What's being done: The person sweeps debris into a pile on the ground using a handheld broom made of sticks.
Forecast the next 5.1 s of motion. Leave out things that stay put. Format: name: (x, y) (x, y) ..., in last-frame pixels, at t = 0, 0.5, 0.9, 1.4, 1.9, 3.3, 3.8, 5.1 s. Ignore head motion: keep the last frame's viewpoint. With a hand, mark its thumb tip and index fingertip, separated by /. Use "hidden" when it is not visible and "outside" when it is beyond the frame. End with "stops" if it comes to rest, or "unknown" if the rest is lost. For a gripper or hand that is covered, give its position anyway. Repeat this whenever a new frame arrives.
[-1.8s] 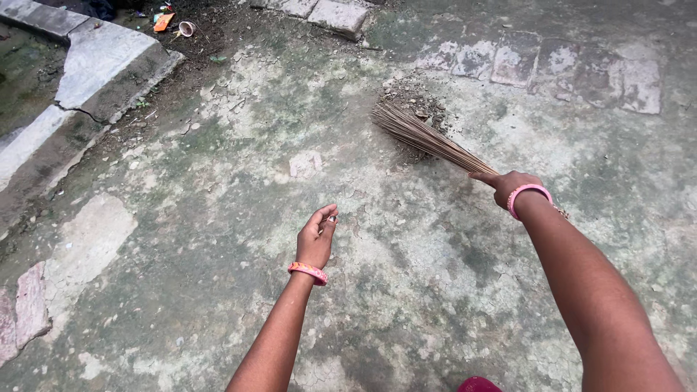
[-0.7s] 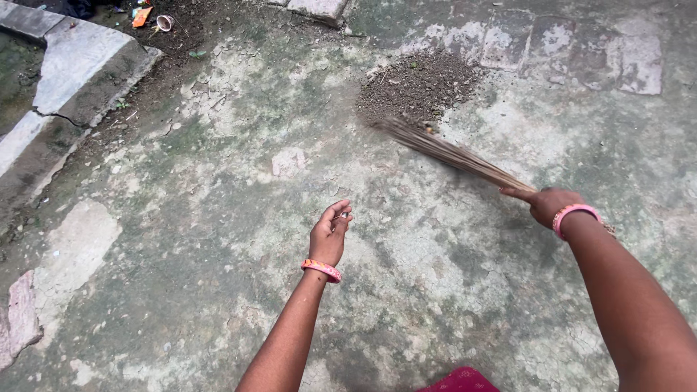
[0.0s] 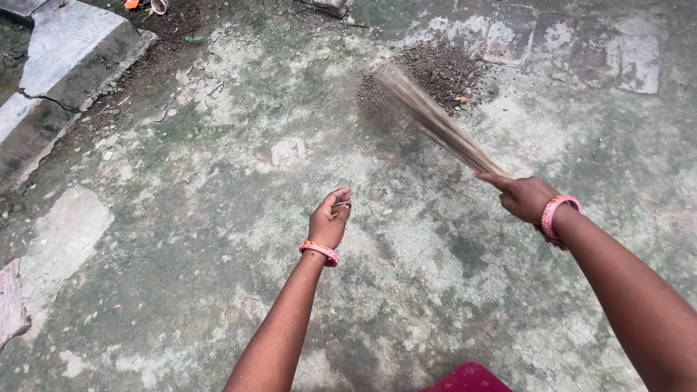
stick broom: (463, 149) (456, 143) (512, 162) (461, 190) (451, 185) (422, 144) (343, 147) (313, 87)
pile of dirt and debris: (430, 78) (424, 76) (445, 77) (445, 77) (445, 77) (429, 81) (417, 74) (417, 74)
left hand: (347, 208)/(348, 190) (364, 189)/(359, 165) (383, 183)/(372, 152) (445, 164)/(442, 124) (519, 78)/(511, 25) (330, 75)/(320, 51) (337, 78)/(329, 54) (320, 109)/(318, 102)
right hand: (505, 199)/(477, 175) (501, 185)/(466, 170) (567, 205)/(523, 187) (517, 216)/(473, 209) (489, 215)/(457, 204) (422, 189)/(422, 156) (342, 182)/(332, 159) (312, 142)/(337, 101)

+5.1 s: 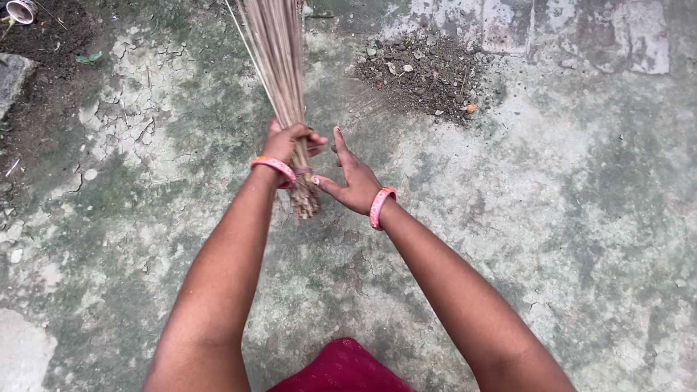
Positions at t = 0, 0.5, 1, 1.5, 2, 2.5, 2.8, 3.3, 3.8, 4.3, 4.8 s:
stick broom: (285, 98) (183, 154) (166, 115) (209, 113) (279, 106) (293, 115) (273, 101) (284, 103) (299, 108) (386, 157) (359, 97)
pile of dirt and debris: (425, 74) (425, 74) (425, 74) (425, 74) (425, 74) (425, 74) (425, 74) (425, 74) (425, 74) (425, 74) (410, 56)
left hand: (304, 128)/(293, 116) (209, 191)/(176, 165) (207, 153)/(165, 133) (221, 165)/(192, 122) (267, 160)/(262, 112) (285, 163)/(279, 121) (274, 152)/(258, 109) (289, 152)/(272, 109) (300, 159)/(288, 119) (341, 184)/(368, 164) (315, 118)/(354, 104)
right hand: (313, 182)/(338, 123) (372, 185)/(372, 170) (372, 192)/(368, 181) (373, 199)/(370, 194) (388, 201)/(384, 196) (396, 211)/(391, 207) (404, 215)/(398, 210) (408, 212)/(402, 206) (420, 216)/(412, 208) (473, 169)/(468, 161) (488, 173)/(482, 169)

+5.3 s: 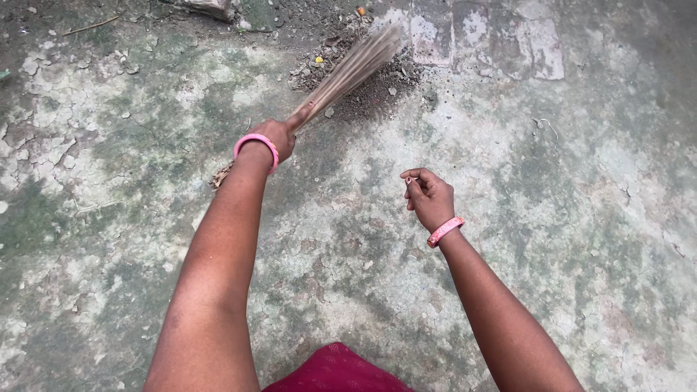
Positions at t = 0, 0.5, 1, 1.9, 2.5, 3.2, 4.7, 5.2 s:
stick broom: (314, 106) (319, 105) (337, 143) (392, 150) (406, 142) (368, 130) (405, 127) (379, 158)
left hand: (290, 137)/(309, 107) (287, 137)/(319, 112) (298, 158)/(338, 145) (327, 171)/(351, 164) (347, 168)/(367, 154) (332, 173)/(363, 144) (389, 151)/(389, 142) (294, 117)/(298, 112)
right hand: (410, 181)/(402, 177) (407, 195)/(400, 193) (406, 214)/(400, 211) (369, 174)/(358, 144) (385, 182)/(381, 149) (439, 187)/(447, 158) (390, 173)/(391, 158) (421, 175)/(383, 155)

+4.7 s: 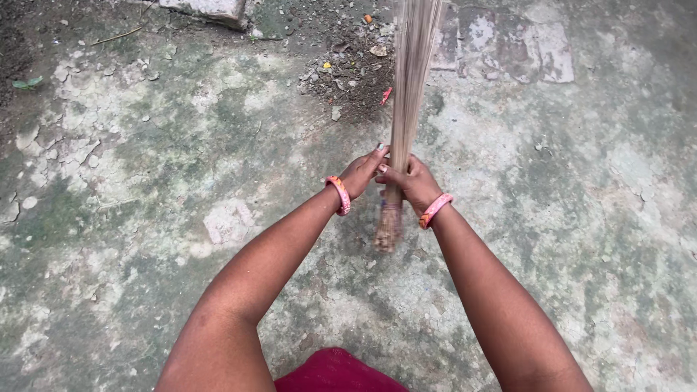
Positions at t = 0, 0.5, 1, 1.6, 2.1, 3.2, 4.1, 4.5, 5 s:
stick broom: (403, 125) (378, 157) (416, 78) (460, 113) (487, 36) (409, 20) (459, 32) (437, 8) (375, 89)
pile of dirt and debris: (354, 71) (354, 71) (348, 83) (365, 57) (364, 61) (372, 39) (376, 47) (371, 22) (347, 31)
left hand: (386, 149)/(388, 140) (294, 116)/(300, 112) (308, 118)/(296, 93) (317, 116)/(315, 91) (304, 125)/(299, 98) (363, 69)/(362, 23) (355, 100)/(342, 66) (365, 95)/(352, 57) (352, 126)/(341, 86)
right hand: (387, 171)/(390, 156) (420, 174)/(383, 154) (453, 108)/(411, 91) (514, 112)/(461, 124) (531, 38)/(484, 47) (442, 43)/(438, 35) (496, 34)/(487, 26) (470, 39)/(470, 26) (390, 97)/(397, 93)

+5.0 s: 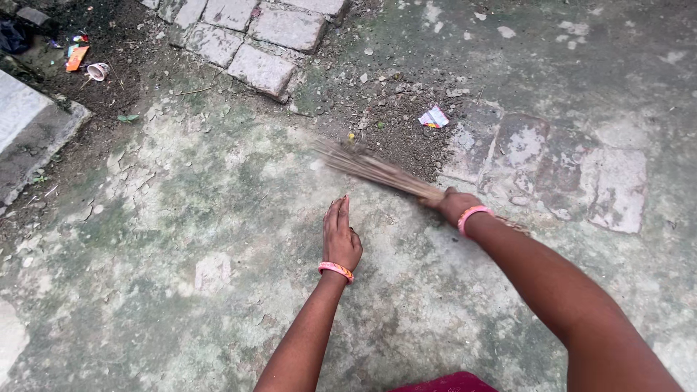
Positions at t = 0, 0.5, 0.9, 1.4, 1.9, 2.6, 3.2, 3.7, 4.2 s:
stick broom: (416, 188) (455, 162) (467, 182) (350, 232) (371, 198) (424, 155) (392, 138) (435, 200) (454, 235)
pile of dirt and debris: (401, 128) (419, 126) (421, 119) (410, 135) (410, 135) (424, 127) (413, 120) (439, 119) (439, 119)
left hand: (348, 232)/(344, 195) (362, 221)/(357, 183) (359, 236)/(352, 197) (341, 232)/(330, 195) (327, 238)/(313, 202) (347, 240)/(334, 205) (331, 247)/(318, 212) (359, 231)/(349, 194) (364, 229)/(353, 189)
right hand: (427, 202)/(442, 198) (483, 196)/(447, 184) (508, 216)/(466, 202) (376, 242)/(352, 242) (406, 219)/(373, 209) (435, 185)/(411, 160) (416, 174)/(388, 157) (470, 215)/(425, 211) (500, 237)/(457, 241)

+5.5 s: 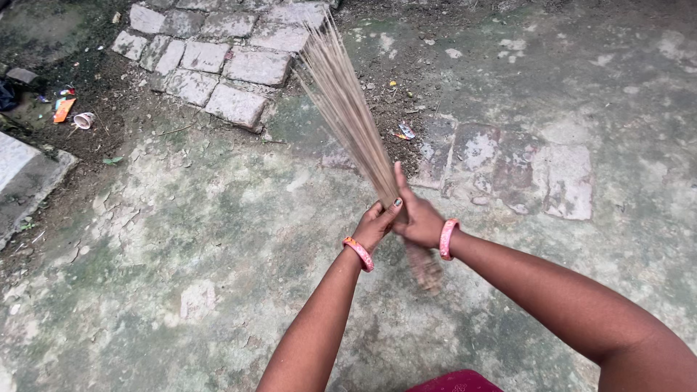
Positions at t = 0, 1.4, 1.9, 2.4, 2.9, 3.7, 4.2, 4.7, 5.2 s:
stick broom: (372, 163) (296, 180) (314, 186) (334, 137) (362, 93) (330, 178) (328, 122) (356, 171) (363, 139)
pile of dirt and debris: (394, 114) (375, 121) (389, 119) (395, 137) (387, 132) (387, 132) (396, 134) (402, 130) (405, 113)
left hand: (393, 206)/(390, 196) (289, 194)/(279, 183) (306, 197)/(298, 186) (324, 155)/(311, 138) (355, 117)/(338, 97) (306, 194)/(327, 174) (315, 131)/(335, 122) (343, 179)/(367, 172) (350, 155)/(375, 138)
right hand: (391, 222)/(401, 159) (474, 159)/(480, 157) (518, 145)/(524, 146) (473, 136)/(473, 140) (471, 174)/(470, 174) (486, 174)/(492, 174) (460, 175)/(466, 178) (484, 155)/(483, 165) (470, 162)/(473, 172)

